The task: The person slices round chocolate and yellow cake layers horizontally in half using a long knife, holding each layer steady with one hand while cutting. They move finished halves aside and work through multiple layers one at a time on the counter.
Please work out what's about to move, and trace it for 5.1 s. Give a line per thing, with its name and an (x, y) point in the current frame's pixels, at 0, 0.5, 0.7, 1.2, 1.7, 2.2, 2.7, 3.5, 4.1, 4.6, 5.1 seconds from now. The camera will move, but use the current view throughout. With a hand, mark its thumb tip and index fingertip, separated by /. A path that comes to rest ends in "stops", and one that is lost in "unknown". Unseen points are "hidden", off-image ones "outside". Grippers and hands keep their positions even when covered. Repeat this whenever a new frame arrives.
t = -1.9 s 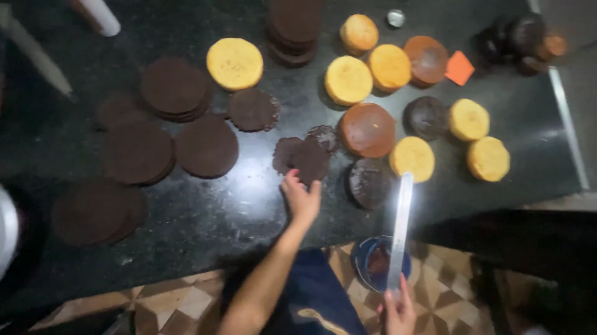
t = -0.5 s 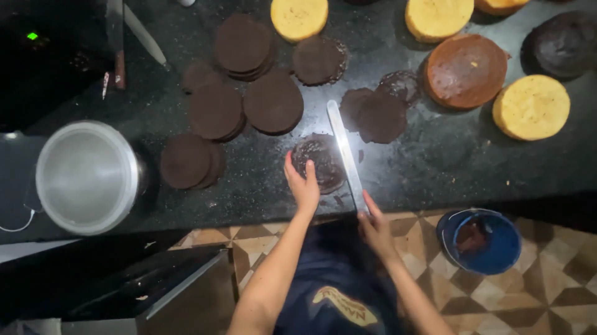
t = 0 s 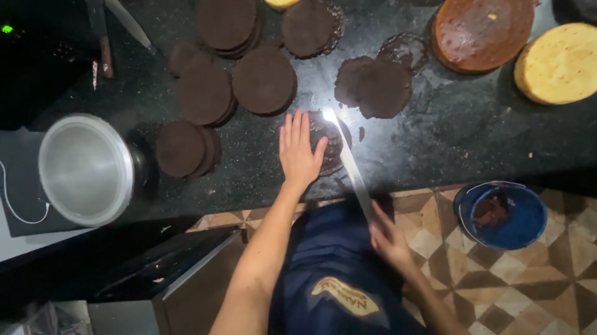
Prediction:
long steel cake knife: (351, 167) (337, 176) (321, 156) (304, 163) (357, 131) (342, 137) (340, 160) (351, 147) (341, 138) (344, 178) (333, 184)
round chocolate cake: (322, 142) (325, 141) (325, 139) (324, 142) (321, 142) (297, 147) (300, 147) (304, 142) (312, 151) stops
left hand: (326, 140)/(305, 114) (325, 140)/(304, 114) (326, 140)/(306, 116) (325, 136)/(309, 117) (319, 151)/(295, 133) (318, 182)/(316, 158) (317, 142)/(298, 115) (301, 159)/(285, 138) (318, 148)/(307, 117) (314, 144)/(299, 118) (307, 142)/(288, 125)
right hand: (371, 229)/(373, 203) (359, 226)/(359, 202) (346, 210)/(347, 185) (338, 212)/(335, 188) (377, 191)/(382, 164) (374, 201)/(371, 177) (371, 229)/(365, 201) (369, 209)/(373, 182) (354, 202)/(360, 177) (363, 241)/(365, 216) (357, 235)/(355, 211)

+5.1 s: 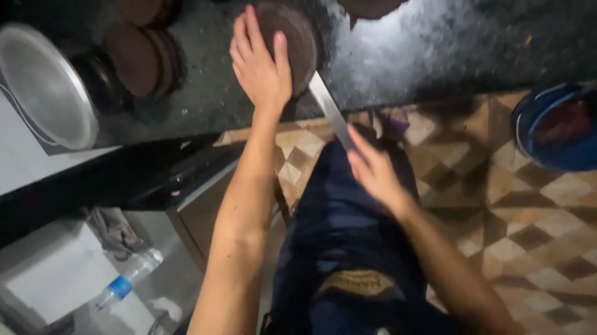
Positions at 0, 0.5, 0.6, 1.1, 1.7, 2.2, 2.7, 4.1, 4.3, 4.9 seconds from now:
long steel cake knife: (322, 95) (307, 81) (313, 103) (294, 114) (283, 75) (331, 43) (332, 68) (307, 137) (300, 137) (379, 63)
round chocolate cake: (282, 48) (281, 55) (283, 54) (281, 55) (279, 56) (279, 56) (284, 56) (281, 58) (275, 62) (260, 54)
round chocolate cake slice: hidden hidden hidden hidden (228, 72) (203, 92) (203, 92) (203, 92) (203, 92) hidden
left hand: (281, 36)/(248, 9) (268, 42)/(242, 19) (267, 43)/(245, 20) (263, 49)/(242, 31) (208, 80)/(188, 75) (257, 64)/(218, 39) (300, 45)/(268, 0) (271, 40)/(255, 22) (255, 60)/(239, 45) (229, 71)/(217, 59)
right hand: (350, 158)/(349, 130) (345, 148)/(341, 115) (347, 167)/(345, 138) (329, 165)/(323, 137) (327, 148)/(323, 116) (353, 118)/(356, 81) (358, 153)/(362, 121) (336, 181)/(332, 153) (336, 182)/(332, 155) (393, 168)/(407, 134)

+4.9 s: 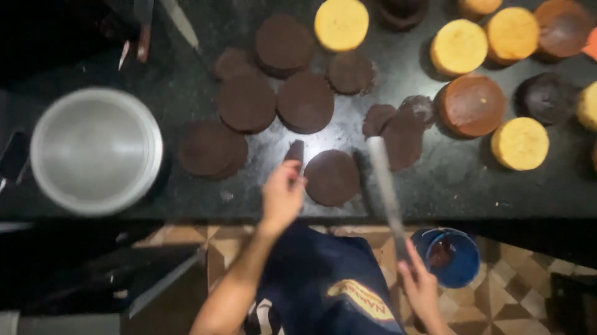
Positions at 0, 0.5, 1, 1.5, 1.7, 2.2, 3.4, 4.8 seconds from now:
long steel cake knife: (389, 198) (423, 196) (432, 134) (478, 136) (480, 154) (539, 175) (364, 180) (359, 177)
round chocolate cake: (332, 177) (332, 180) (339, 194) outside outside outside outside hidden
round dark glossy chocolate cake: (546, 99) (546, 99) (546, 99) (546, 99) (546, 99) (546, 99) (294, 173) (342, 173)
left hand: (301, 182)/(297, 172) (323, 174)/(308, 156) (333, 192)/(324, 177) outside (297, 8)/(276, 5) (516, 108)/(513, 86) (296, 185)/(267, 165) (351, 181)/(344, 150)
right hand: (400, 268)/(408, 243) (419, 258)/(435, 237) (443, 191)/(451, 170) (478, 197)/(493, 175) (474, 207)/(491, 187) (509, 212)/(531, 205) (374, 241)/(382, 219) (356, 235)/(363, 216)

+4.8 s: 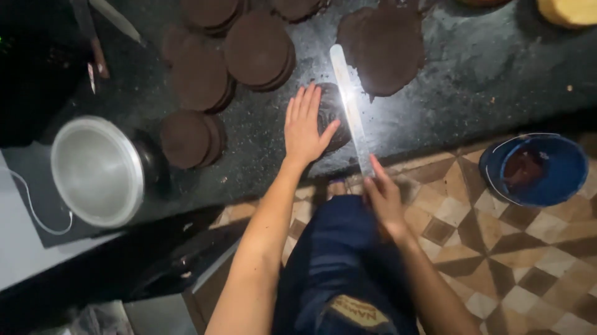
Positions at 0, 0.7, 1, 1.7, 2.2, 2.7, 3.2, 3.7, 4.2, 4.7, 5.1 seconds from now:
long steel cake knife: (353, 112) (327, 108) (340, 165) (354, 89) (358, 107) (346, 118) (335, 132) (320, 129) (323, 115) (322, 134) (318, 144)
round dark glossy chocolate cake: (322, 116) (328, 115) (329, 115) (324, 116) (316, 113) (306, 127) (311, 127) stops
left hand: (337, 122)/(317, 88) (333, 118)/(308, 90) (331, 115)/(304, 88) (302, 98)/(277, 78) (317, 132)/(286, 112) (290, 140)/(269, 134) (314, 139)/(280, 125) stops
right hand: (365, 180)/(372, 156) (352, 170)/(353, 144) (360, 209)/(359, 183) (382, 157)/(382, 130) (387, 171)/(389, 144) (378, 180)/(378, 153) (369, 194)/(368, 166) (357, 191)/(355, 161) (356, 180)/(356, 153) (358, 195)/(356, 168) (355, 201)/(352, 175)

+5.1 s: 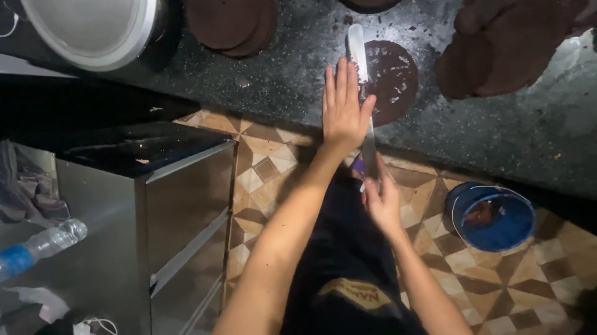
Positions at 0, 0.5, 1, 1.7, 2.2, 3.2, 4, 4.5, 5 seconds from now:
long steel cake knife: (364, 104) (390, 81) (391, 90) (415, 80) (401, 85) (369, 124) (352, 99) (337, 105) (324, 133)
round dark glossy chocolate cake: (381, 82) (378, 78) (371, 86) (365, 84) (358, 89) (356, 78) (358, 83) (360, 85) (365, 86)
left hand: (370, 96)/(347, 63) (380, 102)/(357, 61) (335, 85)/(333, 78) (370, 101)/(373, 66) (375, 87)/(364, 47) (362, 79)/(332, 51) (362, 74)/(342, 43) (367, 77)/(346, 47) (381, 130)/(377, 67)
right hand: (367, 179)/(378, 153) (390, 171)/(402, 144) (386, 168)/(399, 143) (401, 159)/(418, 134) (388, 157)/(402, 132) (369, 174)/(380, 150) (357, 164)/(364, 137) (351, 178)/(354, 151) (353, 194)/(351, 165)

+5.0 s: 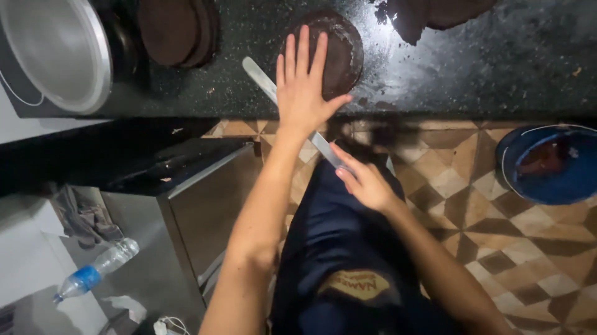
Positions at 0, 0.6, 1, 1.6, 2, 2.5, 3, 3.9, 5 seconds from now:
long steel cake knife: (296, 116) (369, 47) (365, 50) (343, 64) (324, 83) (295, 74) (315, 159) (478, 56) outside
round dark glossy chocolate cake: (323, 56) (319, 57) (319, 57) (319, 58) (321, 57) (323, 55) (313, 55) (317, 56) outside
left hand: (350, 97)/(322, 33) (236, 108)/(231, 105) (323, 64)/(303, 28) (335, 55)/(312, 8) (333, 53)/(309, 9) (325, 46)/(308, 16) (242, 56)/(225, 42) (306, 66)/(293, 31) outside
right hand: (340, 171)/(333, 143) (381, 141)/(393, 109) (374, 129)/(383, 96) (353, 134)/(361, 103) (342, 149)/(347, 120) (329, 145)/(331, 117) (361, 215)/(358, 189) (446, 162)/(479, 132) outside

